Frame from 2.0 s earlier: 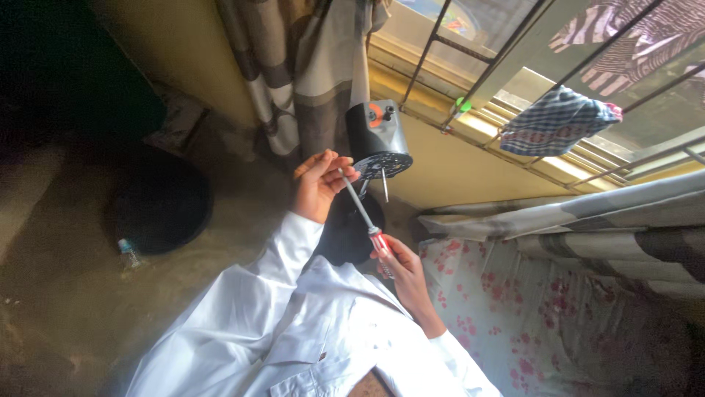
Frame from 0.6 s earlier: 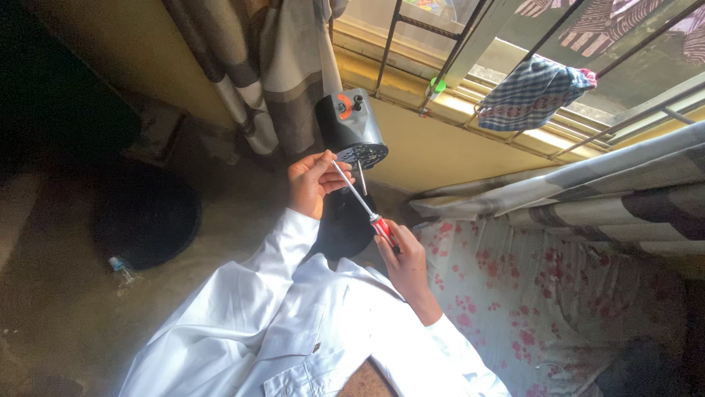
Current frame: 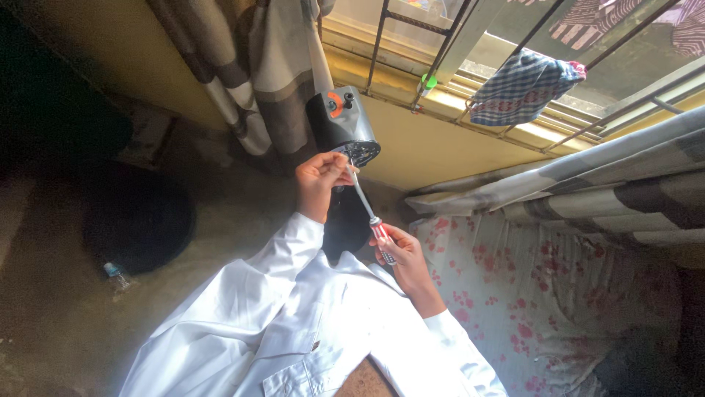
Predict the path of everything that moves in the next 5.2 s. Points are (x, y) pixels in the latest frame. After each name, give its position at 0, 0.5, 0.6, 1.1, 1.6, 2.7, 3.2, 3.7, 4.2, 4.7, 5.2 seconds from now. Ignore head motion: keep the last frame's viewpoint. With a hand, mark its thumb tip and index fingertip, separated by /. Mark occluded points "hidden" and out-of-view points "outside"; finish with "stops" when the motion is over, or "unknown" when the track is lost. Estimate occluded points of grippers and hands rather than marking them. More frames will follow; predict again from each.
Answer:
red-handled screwdriver: (371, 216) (406, 179) (407, 158) (387, 110) (383, 112) (385, 120) (385, 124) (391, 130) (384, 235) (354, 222) (353, 223)
left hand: (341, 160)/(345, 160) (356, 160)/(311, 98) (355, 154)/(308, 103) (345, 135)/(313, 113) (346, 141)/(318, 120) (355, 147)/(321, 135) (359, 153)/(318, 139) (356, 163)/(349, 120) (353, 158)/(342, 115) stops
right hand: (381, 240)/(375, 226) (404, 205)/(400, 192) (404, 181)/(400, 169) (386, 124)/(378, 114) (383, 131)/(380, 122) (385, 138)/(382, 131) (388, 142)/(382, 134) (393, 149)/(388, 141) (388, 253)/(383, 241) (359, 236)/(353, 231) (357, 236)/(350, 231)

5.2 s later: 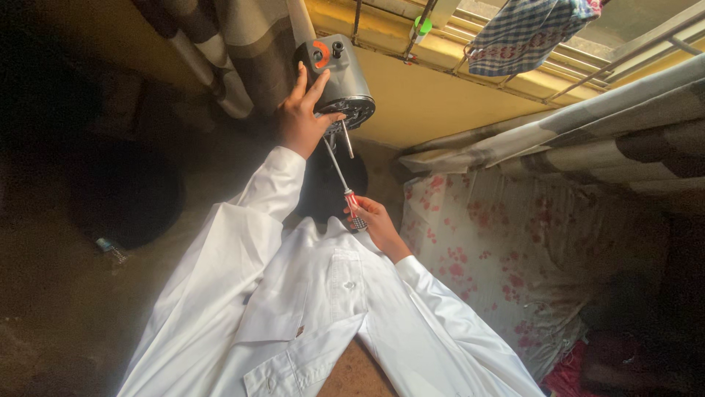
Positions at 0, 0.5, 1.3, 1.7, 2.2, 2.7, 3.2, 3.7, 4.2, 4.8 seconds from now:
right hand: (350, 202)/(343, 196) (347, 208)/(355, 205) (354, 200)/(342, 208) (349, 200)/(343, 206) (357, 195)/(348, 204) (351, 194)/(346, 206) (353, 192)/(346, 206) (348, 194)/(344, 205) (346, 198)/(350, 204) (347, 193)/(344, 201)

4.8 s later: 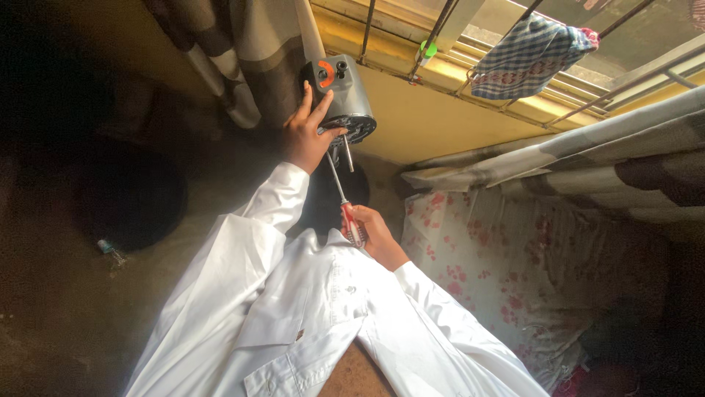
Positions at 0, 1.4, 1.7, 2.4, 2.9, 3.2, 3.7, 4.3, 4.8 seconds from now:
left hand: (345, 132)/(331, 91) (344, 131)/(330, 90) (343, 131)/(329, 90) (339, 139)/(324, 90) (322, 172)/(340, 180) (333, 181)/(339, 191) (335, 184)/(338, 190) (321, 146)/(330, 143) (346, 205)/(361, 212)
right hand: (349, 206)/(345, 214) (353, 201)/(340, 211) (351, 200)/(345, 210) (353, 205)/(341, 207) (347, 201)/(338, 204) (337, 207)/(328, 211) (337, 205)/(328, 212) (351, 199)/(337, 215) (349, 217)/(345, 229)

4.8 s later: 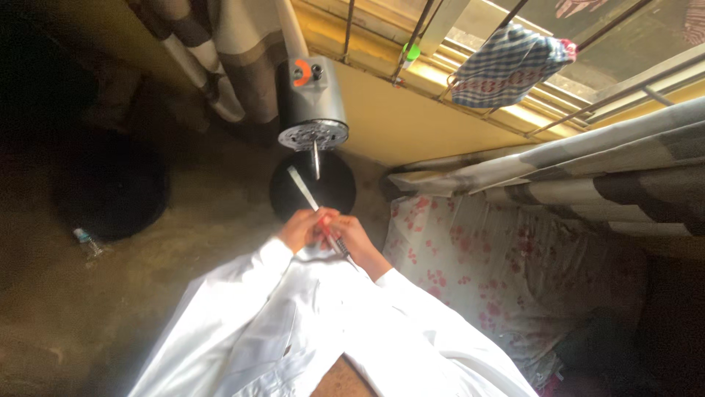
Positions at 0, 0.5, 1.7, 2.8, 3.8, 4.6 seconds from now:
red-handled screwdriver: (318, 212) (296, 223) (262, 221) (292, 169) (325, 188) (328, 183)
left hand: (323, 206)/(338, 214) (299, 213)/(315, 217) (265, 209)/(279, 222) (320, 182)/(324, 184) (276, 117)/(283, 119) (280, 119)/(291, 121)
right hand: (326, 219)/(322, 231) (416, 83)/(426, 73) (417, 73)/(413, 87) (334, 189)/(329, 187) (331, 222)/(332, 195) (332, 214)/(334, 189)

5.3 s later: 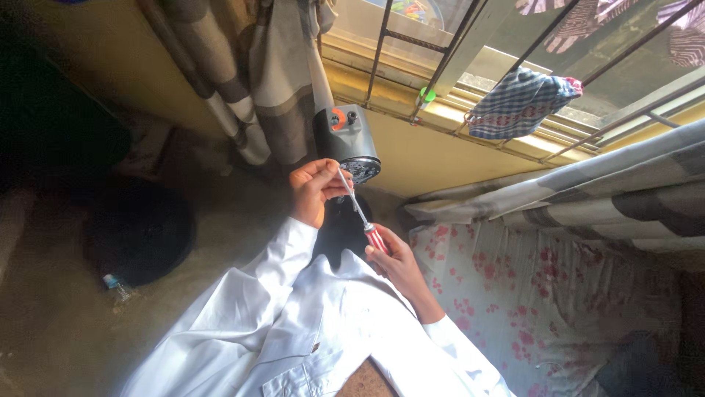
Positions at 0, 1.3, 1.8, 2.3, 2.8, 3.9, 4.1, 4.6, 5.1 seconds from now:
red-handled screwdriver: (365, 221) (381, 239) (375, 235) (374, 231) (379, 234) (389, 239) (386, 242) (377, 240) (376, 234)
left hand: (331, 164)/(338, 167) (364, 177)/(383, 144) (363, 171)/(374, 153) (364, 169)/(372, 156) (353, 176)/(362, 161) (363, 176)/(367, 169) (366, 177)/(370, 171) (371, 174)/(374, 169) (360, 178)/(361, 161)
right hand: (370, 251)/(367, 231) (377, 260)/(377, 254) (369, 250)/(368, 249) (367, 247)/(366, 246) (371, 251)/(370, 249) (378, 253)/(379, 250) (375, 254)/(375, 250) (367, 253)/(368, 249) (368, 249)/(368, 246)

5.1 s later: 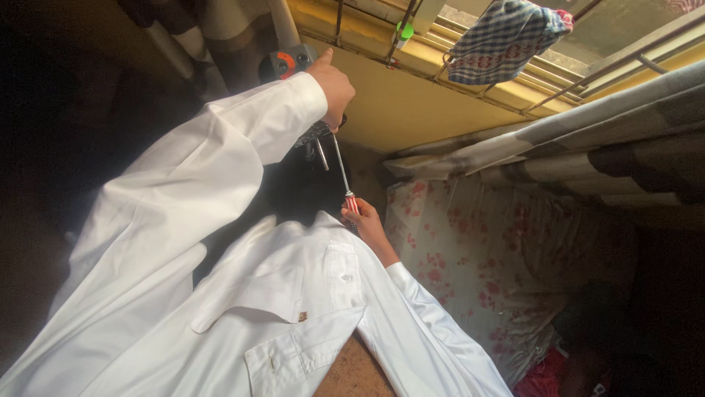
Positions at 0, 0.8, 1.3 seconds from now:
left hand: (329, 127)/(331, 107) (333, 106)/(333, 105) (335, 104)/(335, 105)

